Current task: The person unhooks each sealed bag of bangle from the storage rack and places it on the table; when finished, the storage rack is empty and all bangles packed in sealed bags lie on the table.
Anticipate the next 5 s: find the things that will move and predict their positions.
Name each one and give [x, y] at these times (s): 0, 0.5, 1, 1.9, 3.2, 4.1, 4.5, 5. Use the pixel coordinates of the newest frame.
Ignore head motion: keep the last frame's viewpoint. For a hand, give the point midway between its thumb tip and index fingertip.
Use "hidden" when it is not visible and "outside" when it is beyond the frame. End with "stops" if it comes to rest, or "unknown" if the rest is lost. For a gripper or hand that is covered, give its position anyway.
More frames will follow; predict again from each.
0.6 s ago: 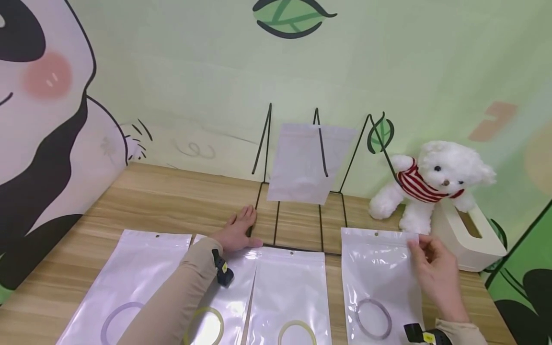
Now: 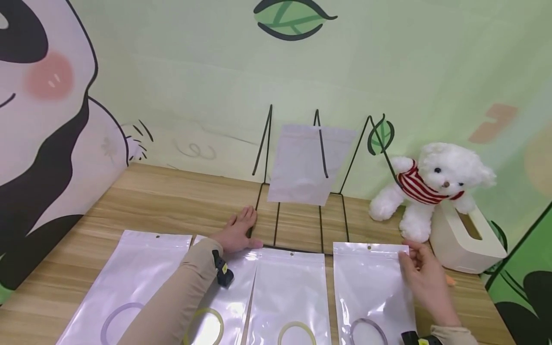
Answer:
sealed bag with dark purple bangle: [373, 298] [366, 303] [365, 304] stops
right hand: [388, 240] [378, 250] [376, 253] [372, 252] [352, 215] [348, 189] [346, 183] [343, 178]

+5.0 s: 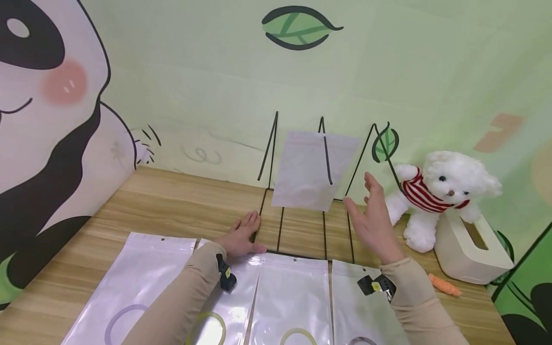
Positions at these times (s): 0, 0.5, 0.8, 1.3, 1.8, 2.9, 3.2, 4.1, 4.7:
sealed bag with white bangle: [314, 172] [314, 172] [314, 172] [314, 172] [314, 172] [316, 178] [318, 181] [326, 195] [327, 203]

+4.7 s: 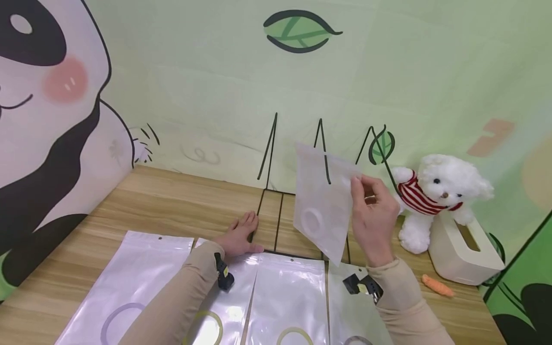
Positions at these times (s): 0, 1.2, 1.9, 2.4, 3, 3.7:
sealed bag with white bangle: [325, 203] [330, 217] [336, 227] [338, 229] [426, 286] [459, 318]
right hand: [345, 179] [353, 190] [360, 203] [365, 207] [451, 237] [479, 261]

